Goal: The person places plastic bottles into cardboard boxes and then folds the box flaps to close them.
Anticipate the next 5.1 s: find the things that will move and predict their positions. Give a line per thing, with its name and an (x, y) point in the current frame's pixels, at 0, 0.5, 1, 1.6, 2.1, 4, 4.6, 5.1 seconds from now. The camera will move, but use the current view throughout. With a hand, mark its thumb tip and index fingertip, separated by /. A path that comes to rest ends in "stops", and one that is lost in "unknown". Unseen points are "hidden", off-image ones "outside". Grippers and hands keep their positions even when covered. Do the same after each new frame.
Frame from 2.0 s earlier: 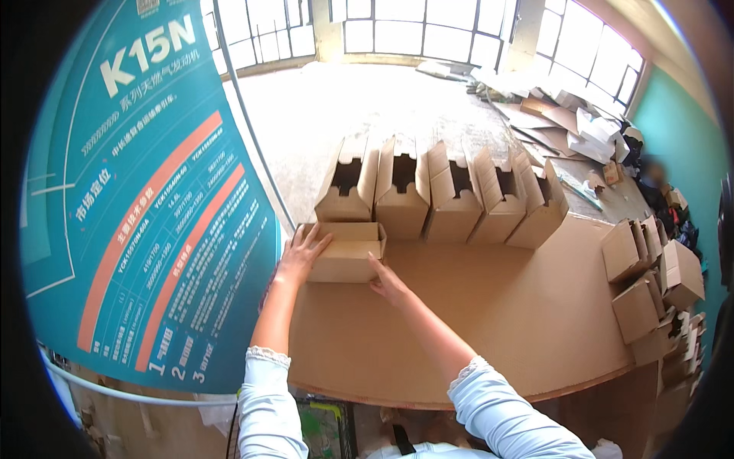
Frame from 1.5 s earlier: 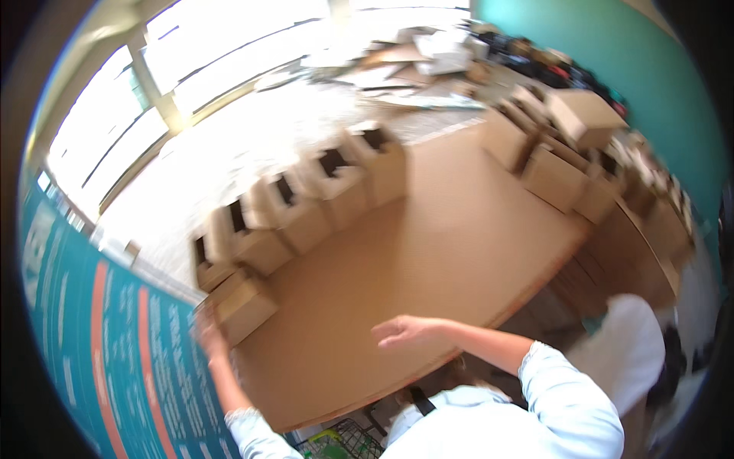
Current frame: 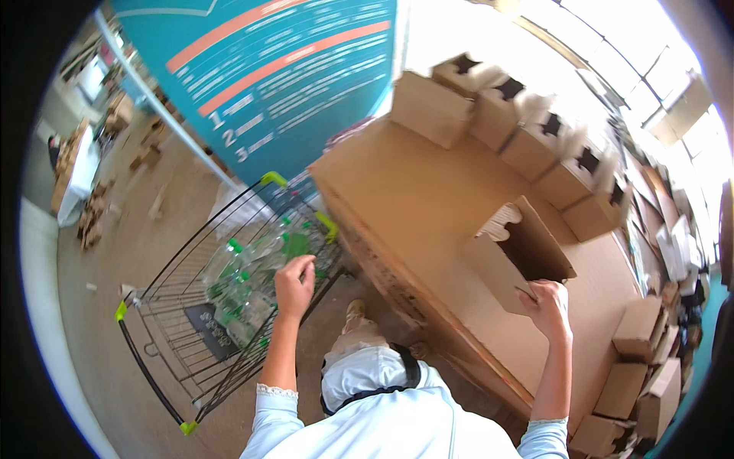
small brown cardboard box: (518, 255) (481, 251) (485, 266) (497, 269) (500, 275) (483, 275) (468, 245) (413, 137)
clear plastic bottle with green cap: hidden (295, 256) (295, 245) (229, 195) (497, 278) hidden hidden hidden
left hand: (310, 265)/(312, 259) (294, 272)/(288, 264) (305, 260)/(296, 248) (225, 196)/(229, 183) (487, 297)/(495, 263) (453, 288)/(492, 248) (438, 244)/(478, 227) (382, 138)/(415, 112)
right hand: (520, 295)/(528, 295) (507, 315)/(512, 296) (501, 329)/(500, 323) (499, 319)/(500, 315) (507, 318)/(509, 316) (485, 319)/(508, 275) (482, 282)/(496, 242) (423, 169)/(438, 135)

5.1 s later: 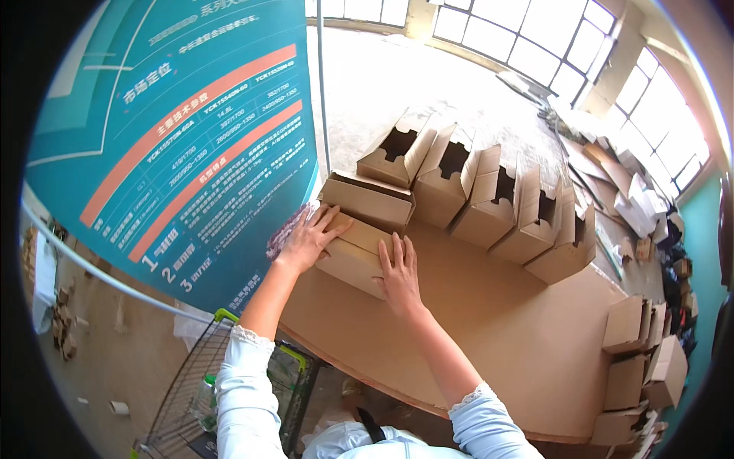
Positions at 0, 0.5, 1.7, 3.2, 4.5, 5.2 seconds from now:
small brown cardboard box: (625, 324) (625, 324) (619, 321) (444, 362) (498, 392) (472, 393)
clear plastic bottle with green cap: hidden hidden hidden (234, 429) (499, 380) (430, 378)
left hand: (325, 256)/(353, 222) (315, 254)/(336, 215) (496, 415)/(502, 407) (241, 442)/(226, 434) (494, 404)/(502, 365) (428, 387)/(419, 380)
right hand: (376, 280)/(384, 243) (379, 281)/(379, 245) (619, 323)/(623, 316) (470, 400)/(477, 392) (492, 405)/(496, 404) (476, 410)/(483, 407)

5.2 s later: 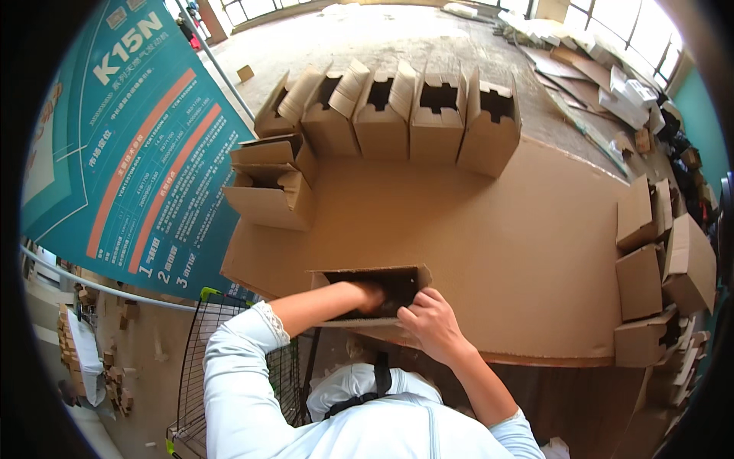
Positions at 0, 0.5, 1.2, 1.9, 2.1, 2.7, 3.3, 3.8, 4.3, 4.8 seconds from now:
small brown cardboard box: (369, 297) (354, 298) (375, 293) (369, 294) (366, 295) (371, 287) (365, 288) (371, 288) (369, 292) (352, 298)
clear plastic bottle with green cap: (381, 301) (353, 306) (353, 306) (353, 306) (353, 306) (353, 306) (353, 306) (353, 306) (353, 306) hidden
left hand: (377, 310)/(371, 304) (321, 337)/(273, 287) (365, 317)/(356, 274) (373, 319)/(362, 269) (387, 268)/(384, 260) (412, 254)/(415, 240) (411, 271)/(419, 261) (373, 315)/(374, 295) (339, 316)/(334, 305) (343, 302)/(307, 259)
right hand: (405, 323)/(409, 319) (426, 321)/(448, 285) (411, 314)/(433, 277) (416, 312)/(418, 289) (416, 312)/(419, 288) (416, 308)/(416, 288) (407, 312)/(411, 290) (409, 316)/(413, 283) (415, 313)/(424, 303) (389, 287)/(396, 244)

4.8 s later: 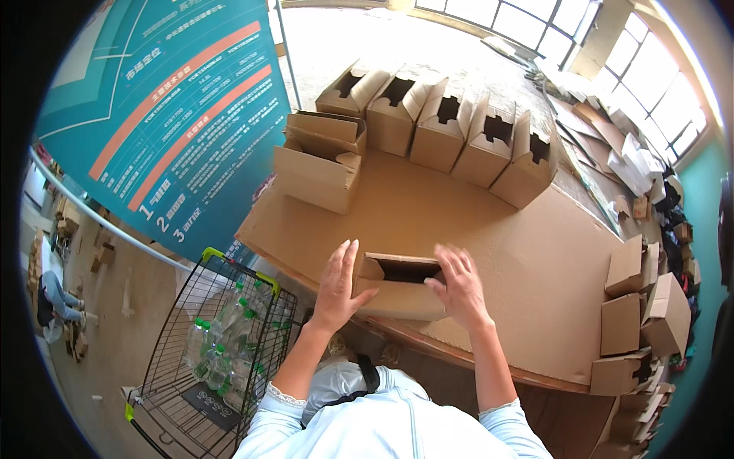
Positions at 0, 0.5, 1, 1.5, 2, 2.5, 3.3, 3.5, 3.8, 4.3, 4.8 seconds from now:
small brown cardboard box: (400, 287) (406, 287) (305, 231) (304, 205) (305, 205) (287, 198) stops
larger brown cardboard box: (666, 313) (666, 313) (666, 313) hidden hidden hidden (668, 324) (658, 310) (668, 306) (522, 250) (403, 273)
left hand: (377, 291)/(355, 242) (374, 312)/(398, 254) (283, 245)/(308, 199) (277, 206)/(302, 170) (285, 187)/(305, 164) (263, 215)/(272, 187) (420, 272)/(429, 247) (401, 279)/(409, 256) (396, 287)/(404, 270) (270, 319)/(271, 306) (225, 325)/(228, 316)
right hand: (428, 284)/(444, 245) (434, 317)/(432, 265) (340, 261)/(340, 212) (367, 198)/(388, 186) (352, 190)/(375, 189) (365, 266)/(378, 249) (677, 344)/(682, 359) (678, 345)/(676, 346) (686, 326)/(685, 324) (566, 279)/(568, 270) (403, 345)/(407, 323)

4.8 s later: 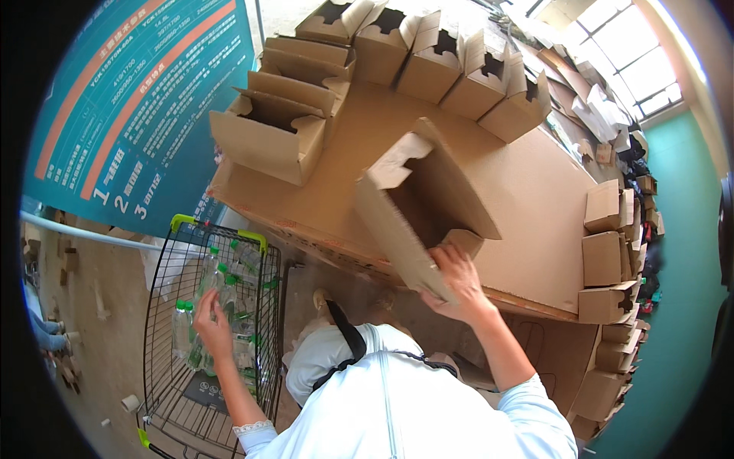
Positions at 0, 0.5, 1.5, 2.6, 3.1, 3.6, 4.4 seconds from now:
larger brown cardboard box: (424, 209) (340, 238) (487, 168) (581, 212) (611, 222) (410, 230) (596, 207)
clear plastic bottle with green cap: hidden (215, 318) (194, 308) (432, 232) hidden hidden (453, 213)
clear plastic bottle with green cap: hidden hidden hidden hidden hidden (241, 354) (203, 344)
left hand: (215, 302)/(216, 291) (228, 321)/(224, 316) (208, 306)/(194, 301) (402, 218)/(403, 215) (421, 190)/(431, 167) (268, 366)/(256, 354) (215, 339)/(199, 331)
right hand: (425, 287)/(427, 263) (456, 284)/(449, 252) (479, 277)/(477, 276) (486, 282)/(486, 279) (506, 266)/(504, 255) (508, 253)/(509, 241) (482, 262)/(486, 251)

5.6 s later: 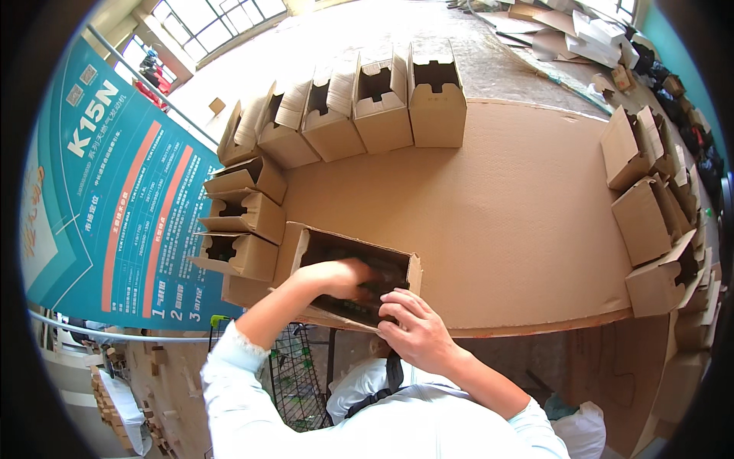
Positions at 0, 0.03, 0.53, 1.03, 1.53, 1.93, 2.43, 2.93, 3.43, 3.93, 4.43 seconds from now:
larger brown cardboard box: (350, 278) (349, 277) (353, 273) (352, 279) (359, 265) (356, 272) (351, 277) (356, 276) (442, 234) (506, 128) (490, 96)
clear plastic bottle with green cap: (365, 294) (353, 283) (353, 283) (353, 283) (353, 283) (353, 283) hidden hidden hidden hidden hidden
left hand: (364, 298)/(374, 285) (366, 293)/(374, 276) (311, 291)/(309, 282) (311, 303)/(312, 292) (345, 238)/(351, 226) (310, 272)/(314, 253) (318, 258)/(303, 232) (307, 274)/(300, 256) (424, 282)/(406, 238) (476, 228)/(474, 199) (399, 296)/(394, 275)
right hand: (386, 336)/(385, 325) (387, 335)/(385, 323) (397, 317)/(411, 287) (389, 326)/(400, 294) (390, 320)/(395, 306) (403, 292)/(421, 267) (365, 280)/(378, 236) (394, 323)/(384, 256) (433, 284)/(471, 239) (492, 140)/(528, 121) (473, 101)/(502, 90)

